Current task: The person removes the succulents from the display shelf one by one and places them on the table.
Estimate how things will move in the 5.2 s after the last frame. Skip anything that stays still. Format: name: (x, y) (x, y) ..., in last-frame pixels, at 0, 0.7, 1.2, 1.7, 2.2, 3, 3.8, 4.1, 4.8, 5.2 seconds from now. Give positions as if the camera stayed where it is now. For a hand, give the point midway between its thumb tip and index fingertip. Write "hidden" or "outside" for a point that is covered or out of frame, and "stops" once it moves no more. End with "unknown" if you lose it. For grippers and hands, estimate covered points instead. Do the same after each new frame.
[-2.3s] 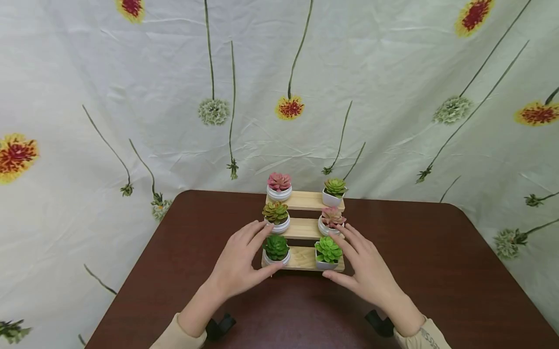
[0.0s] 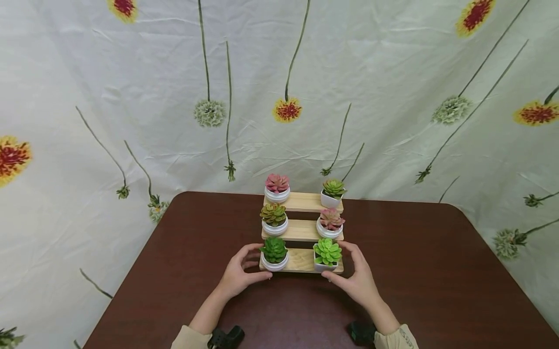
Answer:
light green succulent in square white pot: (327, 255) (327, 255) (328, 255) (330, 256) (344, 263) (363, 258) stops
right hand: (319, 257) (318, 255) (318, 255) (319, 257) (335, 261) (354, 258) (352, 257) (351, 257) (352, 255) (356, 248)

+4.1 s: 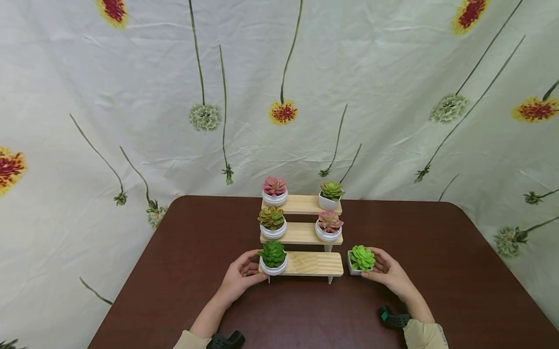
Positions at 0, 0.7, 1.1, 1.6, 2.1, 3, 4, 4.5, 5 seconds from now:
right hand: (351, 259) (351, 257) (355, 249) (353, 247) (343, 250) (313, 262) (282, 260) (270, 258) (264, 259)

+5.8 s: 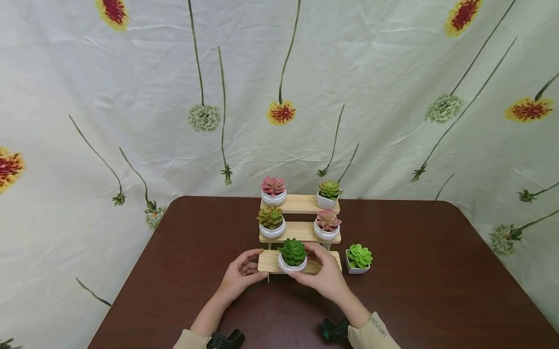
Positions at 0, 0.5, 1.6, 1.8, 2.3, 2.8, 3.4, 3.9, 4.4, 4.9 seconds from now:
dark green succulent in round white pot: (293, 256) (311, 256) (353, 249) (360, 247) (375, 244) (383, 246) (391, 249) (386, 255) stops
right hand: (283, 259) (300, 259) (343, 253) (351, 251) (366, 248) (373, 249) (379, 253) (377, 258) stops

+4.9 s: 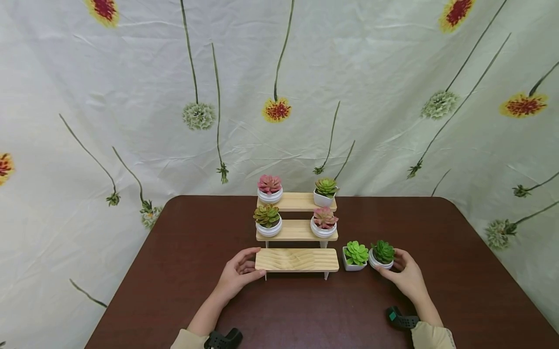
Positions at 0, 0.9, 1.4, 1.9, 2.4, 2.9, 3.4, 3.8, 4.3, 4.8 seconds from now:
right hand: (372, 256) (373, 248) (373, 245) (368, 243) (359, 243) (352, 242) (341, 238) (333, 234) (325, 230) (318, 227)

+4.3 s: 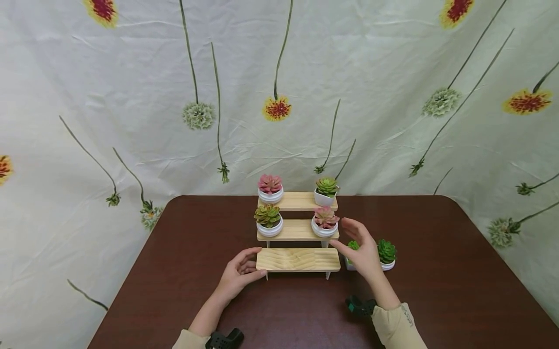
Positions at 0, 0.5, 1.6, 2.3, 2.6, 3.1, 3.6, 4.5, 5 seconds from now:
pale pink succulent in round white pot: (325, 222) (325, 222) (326, 223) (335, 231) (338, 235) (342, 242) (346, 249) (351, 258) (357, 263)
right hand: (326, 229) (319, 226) (316, 226) (325, 234) (328, 238) (332, 245) (336, 253) (341, 262) (345, 265)

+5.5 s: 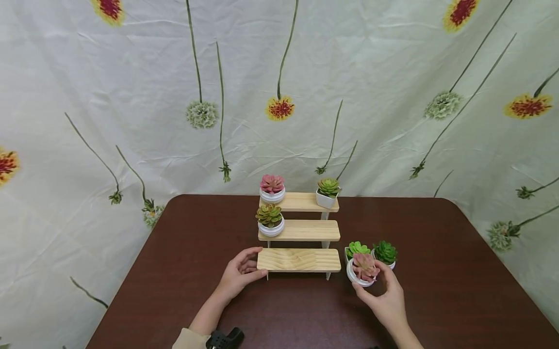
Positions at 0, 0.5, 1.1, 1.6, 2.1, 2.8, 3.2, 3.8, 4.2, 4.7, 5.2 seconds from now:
pale pink succulent in round white pot: (363, 269) (365, 275) (365, 281) stops
right hand: (352, 273) (353, 275) (354, 282) (353, 286) (352, 286) (352, 286) (352, 286) (352, 284) (352, 280) (349, 272) (349, 262)

